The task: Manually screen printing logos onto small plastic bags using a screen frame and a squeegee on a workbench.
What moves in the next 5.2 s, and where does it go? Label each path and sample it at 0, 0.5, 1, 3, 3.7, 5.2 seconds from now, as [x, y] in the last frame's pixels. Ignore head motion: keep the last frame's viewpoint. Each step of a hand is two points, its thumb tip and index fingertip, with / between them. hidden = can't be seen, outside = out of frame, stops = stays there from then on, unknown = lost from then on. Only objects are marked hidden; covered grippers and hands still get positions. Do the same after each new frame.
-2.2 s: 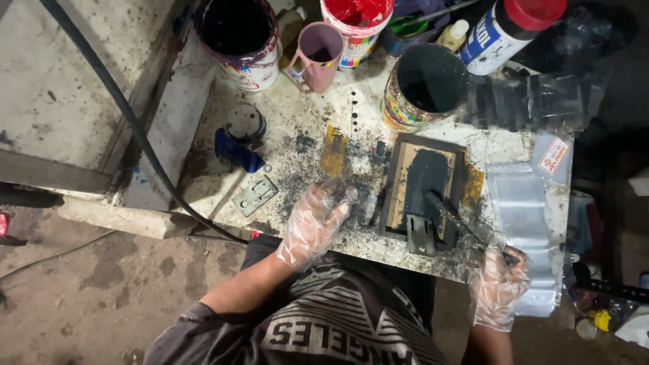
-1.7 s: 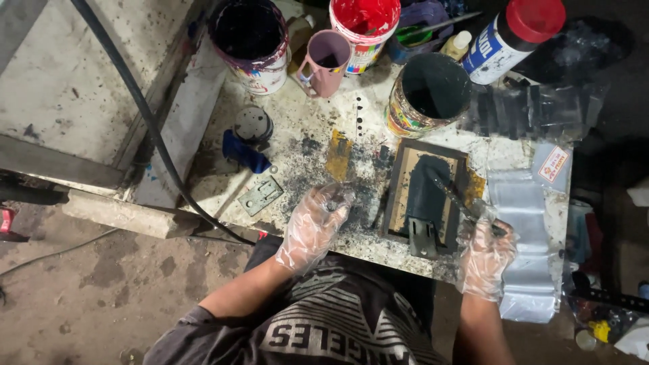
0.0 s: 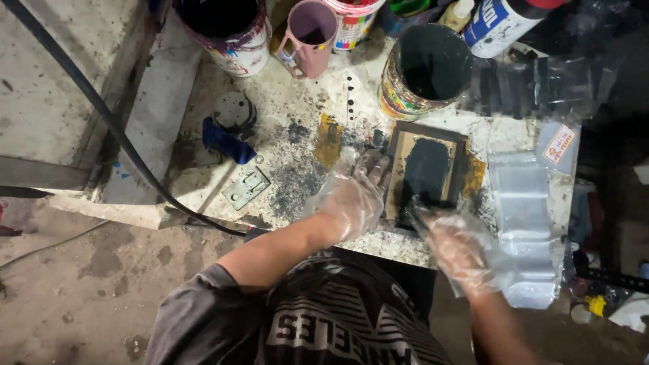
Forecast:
small flat squeegee: [420, 214] [449, 146] [441, 141] [438, 147] [433, 144] [438, 180]
left hand: [338, 185]/[370, 174] [356, 168]/[374, 174] [339, 165]/[357, 175] [353, 205]/[372, 190] [382, 209]/[393, 192] [386, 208]/[394, 194]
right hand: [507, 274]/[461, 209] [516, 191]/[477, 149] [508, 178]/[467, 137] [443, 150]/[448, 140] [440, 148]/[444, 142] [448, 191]/[454, 184]

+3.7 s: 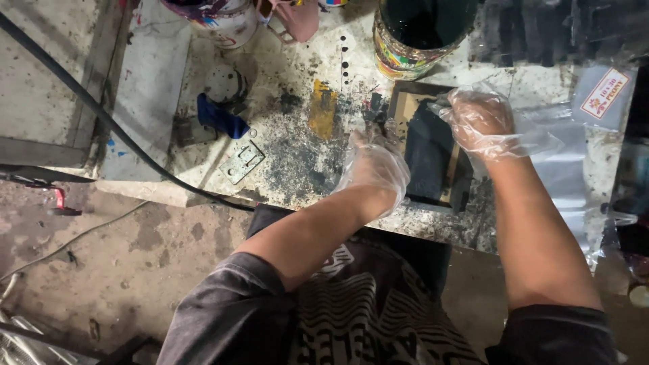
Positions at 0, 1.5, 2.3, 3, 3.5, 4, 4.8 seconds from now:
small flat squeegee: [440, 106] [448, 147] [441, 128] [436, 185] [446, 139] [449, 115] [439, 192]
left hand: [374, 179]/[389, 162] [376, 178]/[389, 164] [378, 177]/[392, 162] [364, 171]/[381, 160] [386, 186]/[394, 164] [378, 179]/[392, 163] [384, 178]/[394, 163]
right hand: [451, 111]/[457, 104] [459, 159]/[467, 152] [453, 133]/[461, 123] [449, 186]/[458, 175] [454, 152]/[463, 139] [455, 117]/[462, 110] [472, 183]/[484, 168]

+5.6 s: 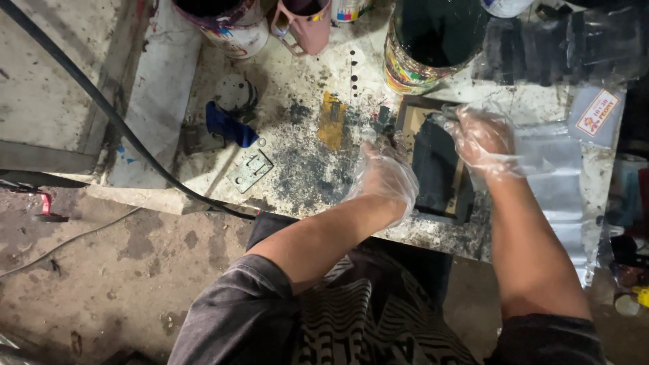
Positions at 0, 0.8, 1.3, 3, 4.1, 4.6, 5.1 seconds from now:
wooden screen printing frame: [434, 159] [439, 155] [436, 158] [433, 165] [457, 164] [534, 153] [482, 164]
small flat squeegee: [447, 119] [438, 204] [428, 212] [430, 218] [455, 223] [513, 231] [470, 230]
left hand: [386, 186]/[400, 173] [357, 170]/[385, 163] [373, 133]/[388, 132] [299, 141]/[331, 137] [286, 139]/[334, 138] [303, 158]/[330, 141] [274, 138]/[316, 128]
right hand: [490, 110]/[490, 91] [489, 195]/[470, 182] [423, 240]/[425, 221] [511, 259]/[497, 224] [498, 204]/[496, 215] [537, 210]/[550, 226] [493, 212]/[502, 207]

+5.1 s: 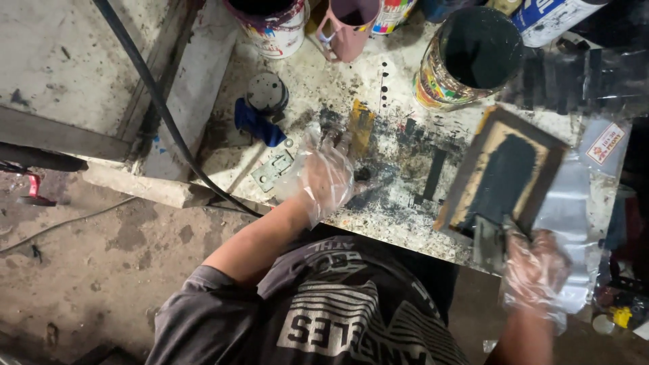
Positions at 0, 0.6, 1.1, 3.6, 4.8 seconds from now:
wooden screen printing frame: [502, 180] [420, 171] [397, 167] [406, 161] [399, 161]
small flat squeegee: [488, 242] [411, 227] [383, 220] [392, 211] [415, 124]
left hand: [303, 139]/[347, 133] [348, 153]/[383, 166] [342, 172]/[357, 165] [314, 158]/[350, 137] [326, 148]/[349, 149]
right hand: [510, 227]/[519, 222] [441, 225]/[440, 214] [434, 211]/[428, 205] [427, 234]/[402, 217] [419, 133]/[433, 128]

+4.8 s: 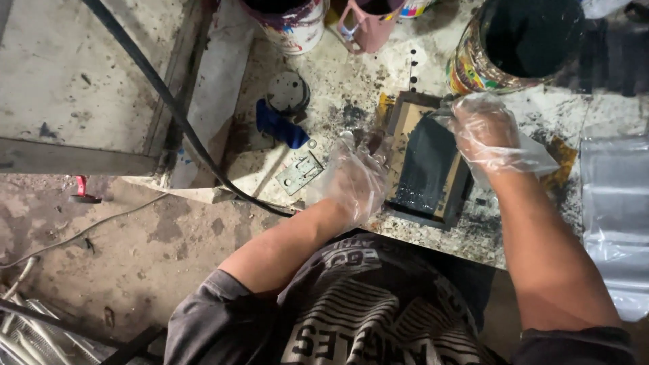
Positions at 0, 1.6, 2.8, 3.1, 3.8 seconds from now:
small flat squeegee: [445, 115] [445, 130] [456, 160] [453, 126] [432, 200]
left hand: [347, 149]/[372, 148] [338, 140]/[368, 156] [343, 139]/[381, 156] [347, 146]/[376, 155] [357, 220]/[379, 179]
right hand: [450, 123]/[465, 118] [540, 187]/[487, 130] [525, 215]/[483, 159] [534, 176]/[491, 130] [475, 222]/[450, 203]

